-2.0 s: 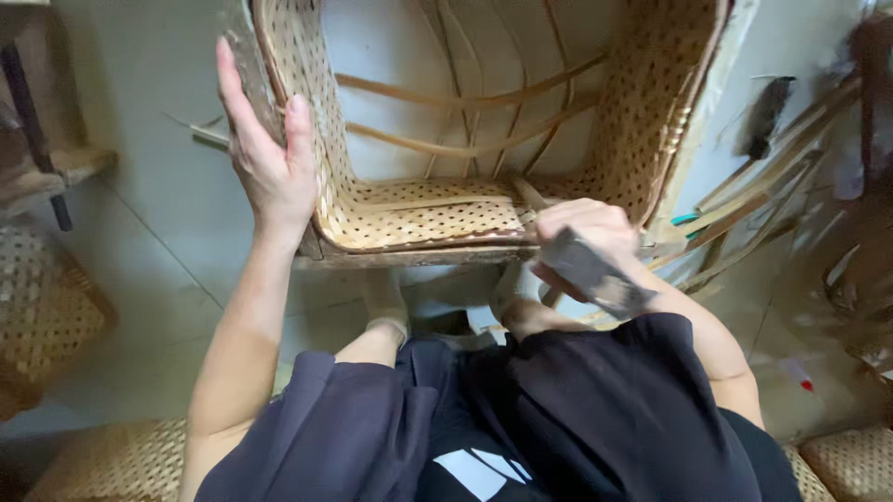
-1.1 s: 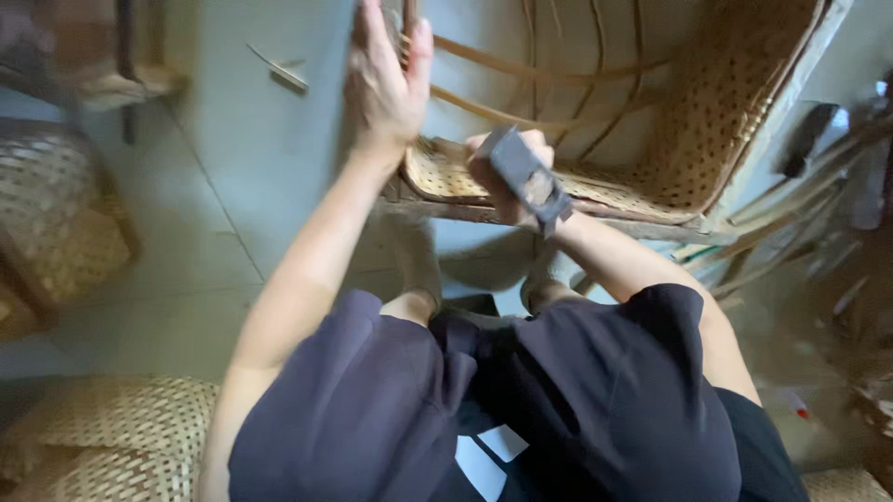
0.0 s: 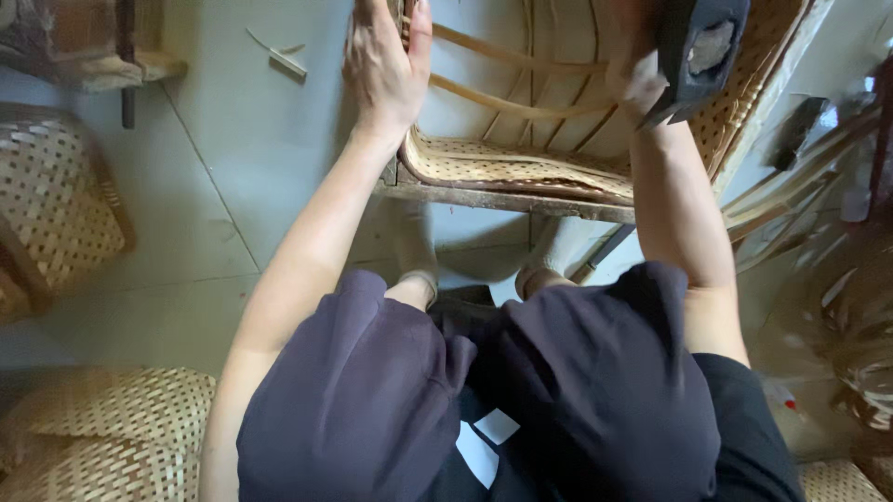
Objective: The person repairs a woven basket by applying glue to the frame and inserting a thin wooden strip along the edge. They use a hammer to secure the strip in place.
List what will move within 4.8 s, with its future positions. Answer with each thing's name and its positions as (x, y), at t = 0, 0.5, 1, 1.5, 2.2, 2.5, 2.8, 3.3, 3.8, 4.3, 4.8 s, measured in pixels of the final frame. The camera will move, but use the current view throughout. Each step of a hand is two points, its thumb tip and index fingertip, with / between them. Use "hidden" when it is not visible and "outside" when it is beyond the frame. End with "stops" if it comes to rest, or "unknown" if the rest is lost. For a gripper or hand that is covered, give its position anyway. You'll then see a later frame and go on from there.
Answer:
woven basket in wooden mold frame: (579, 59) (576, 76) (538, 78) (536, 72) (577, 100) (556, 98) (586, 130) (534, 46) (578, 42) stops
hammer with wooden handle: (684, 63) (802, 66) (784, 111) (776, 123) (774, 164) stops
left hand: (422, 15)/outside (418, 11)/outside (355, 47)/(357, 12) (361, 76)/(362, 27) (401, 96)/(398, 52) (408, 86)/(402, 31) (404, 81)/(399, 32) (377, 79)/(369, 45) (357, 47)/(354, 21) (396, 39)/(398, 24) (493, 143)/(497, 141)
right hand: (634, 42)/(652, 35) (743, 94)/(765, 88) (767, 120)/(786, 117) (748, 125)/(759, 116) (769, 113)/(777, 67) (797, 141)/(802, 135) (808, 151)/(811, 138) (727, 116)/(728, 101) (791, 213)/(826, 208) (735, 381)/(742, 377) (810, 221)/(805, 217)

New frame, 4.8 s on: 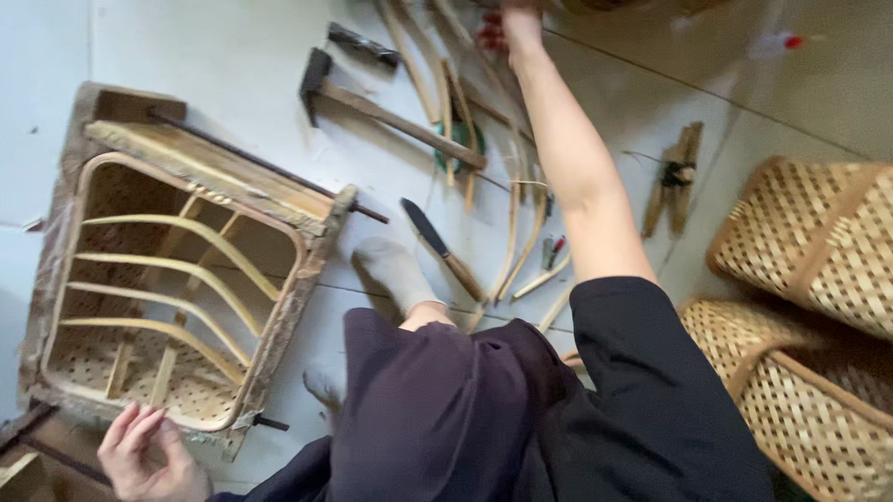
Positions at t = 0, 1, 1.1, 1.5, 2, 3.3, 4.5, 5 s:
small glue bottle with red cap: hidden (229, 212) (201, 271) (187, 354) (188, 358) (194, 359) (232, 353) (232, 357)
green-handled scissors: (458, 139) (458, 139) (458, 139) (458, 139) (458, 139) (458, 139) (477, 126) (431, 203)
left hand: (166, 418)/(161, 419) (213, 345)/(192, 328) (212, 340)/(166, 314) (204, 332)/(188, 303) (223, 323)/(214, 299) (231, 322)/(231, 309) (269, 328)/(244, 301) (272, 325)/(251, 300)
right hand: outside (258, 206)/(248, 177) (241, 262)/(221, 233) (237, 333)/(216, 302) (206, 309)/(194, 315) (200, 305)/(200, 312) (482, 136)/(490, 105) (424, 223)/(427, 206)

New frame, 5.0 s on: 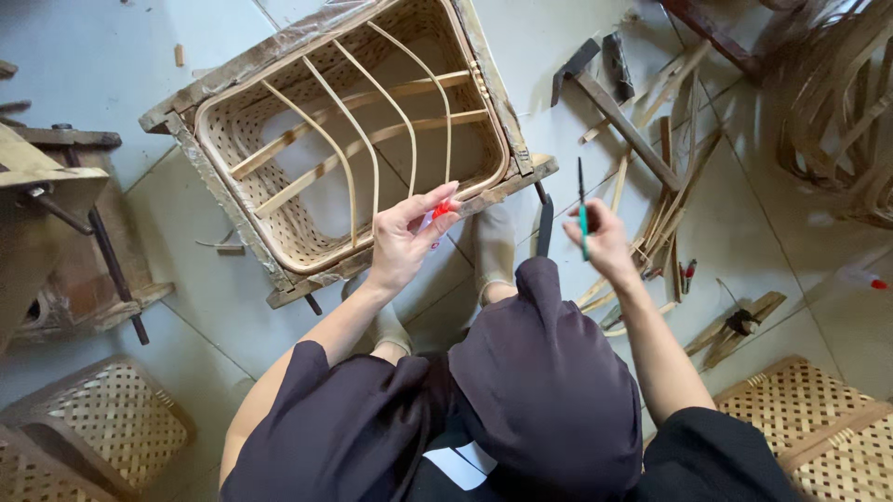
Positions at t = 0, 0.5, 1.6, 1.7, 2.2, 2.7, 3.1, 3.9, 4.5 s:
small glue bottle with red cap: (431, 220) (431, 225) (434, 223) (431, 220) (416, 225) (408, 224) (405, 220) stops
green-handled scissors: (582, 216) (488, 231) (579, 227) (567, 225) stops
left hand: (452, 219)/(452, 186) (457, 226)/(455, 195) (453, 213)/(454, 183) (454, 213)/(457, 185) (443, 214)/(447, 192) (434, 208)/(440, 188) (431, 205)/(434, 185) (432, 208)/(437, 176) (430, 205)/(434, 172)
right hand: (563, 227)/(571, 217) (474, 239)/(500, 203) (564, 193)/(570, 174) (524, 201)/(526, 172) (457, 208)/(445, 188) (444, 204)/(432, 180) (441, 201)/(426, 180) (445, 196)/(425, 166) (439, 191)/(424, 162)

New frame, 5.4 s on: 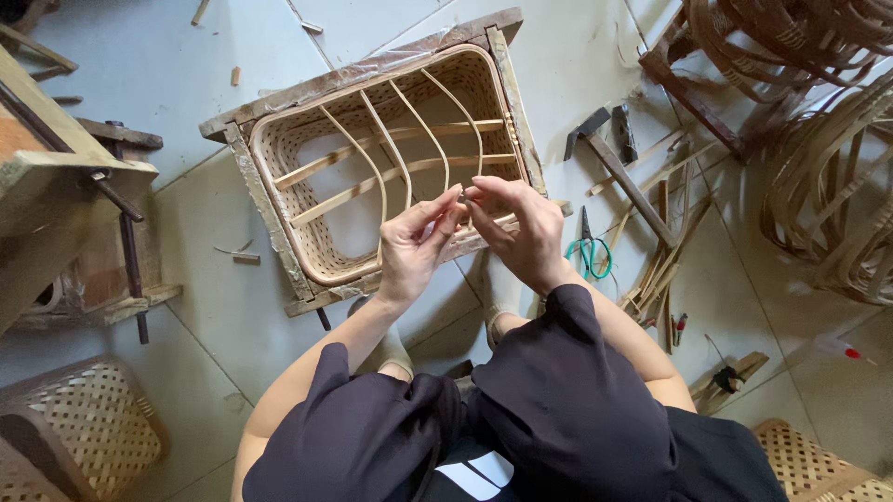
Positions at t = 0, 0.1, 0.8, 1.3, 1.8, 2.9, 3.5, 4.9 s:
small glue bottle with red cap: (438, 229) (439, 229) (442, 231) (442, 239) (444, 246) (443, 245) (443, 253) (435, 243)
left hand: (456, 217)/(459, 191) (457, 216)/(460, 190) (461, 220)/(463, 204) (464, 230)/(469, 220) (462, 231)/(473, 212) (464, 232)/(472, 216) (461, 232)/(466, 215) (459, 232)/(465, 217)
right hand: (472, 206)/(479, 177) (469, 205)/(479, 177) (516, 165)/(517, 152) (481, 223)/(469, 211) (481, 223)/(470, 204) (478, 227)/(468, 206) (479, 220)/(473, 199) (470, 225)/(459, 209)

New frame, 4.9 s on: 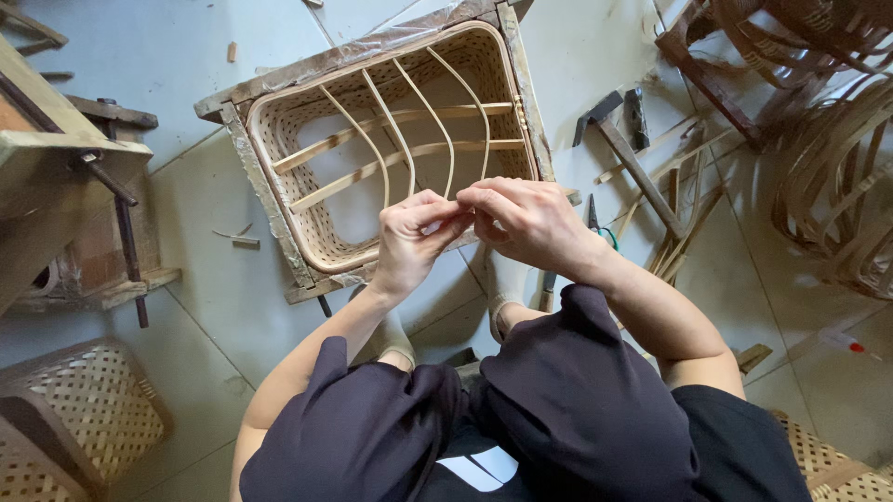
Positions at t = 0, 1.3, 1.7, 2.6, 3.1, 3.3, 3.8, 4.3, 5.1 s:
small glue bottle with red cap: (440, 234) (443, 238) (441, 246) (449, 246) (444, 250) (443, 251) (445, 252) (449, 250) (477, 231)
left hand: (464, 222)/(471, 207) (466, 220)/(470, 197) (462, 215)/(463, 199) (468, 215)/(468, 202) (461, 216)/(461, 203) (459, 216)/(459, 202) (463, 216)/(463, 203) (466, 216)/(466, 203) (481, 217)/(481, 204)
right hand: (476, 216)/(465, 200) (481, 197)/(471, 182) (486, 192)/(475, 163) (561, 180)/(570, 137) (567, 210)/(571, 188) (568, 209)/(573, 188) (575, 210)/(577, 182) (580, 206)/(601, 175) (503, 252)/(504, 211)

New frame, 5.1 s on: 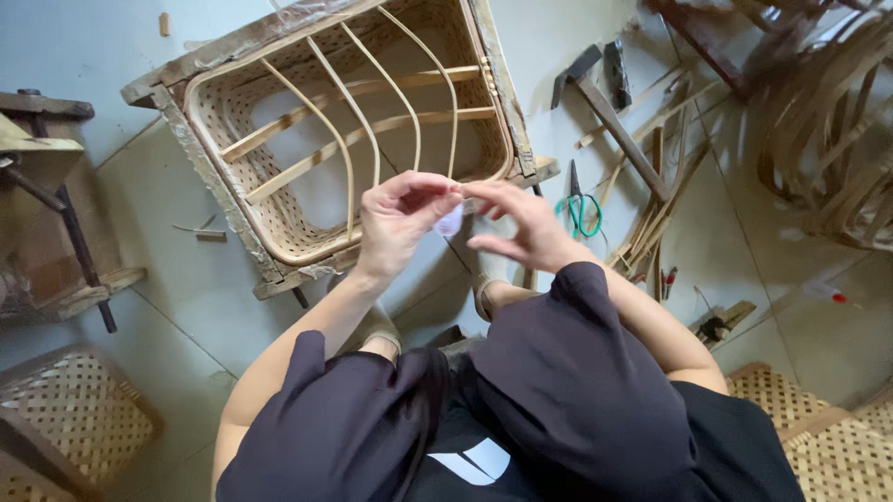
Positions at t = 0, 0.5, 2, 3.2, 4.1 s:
woven basket in wooden mold frame: (346, 120) (346, 120) (355, 134) stops
small glue bottle with red cap: (448, 216) (448, 226) (499, 63) (504, 70) (513, 102)
left hand: (451, 200)/(450, 187) (438, 185)/(442, 174) (283, 203)/(269, 188) (283, 202)/(276, 190) (284, 202)/(276, 190)
right hand: (479, 234)/(476, 191) (453, 241)/(434, 211) (494, 73)/(494, 48) (501, 75)/(497, 65) (509, 107)/(508, 92)

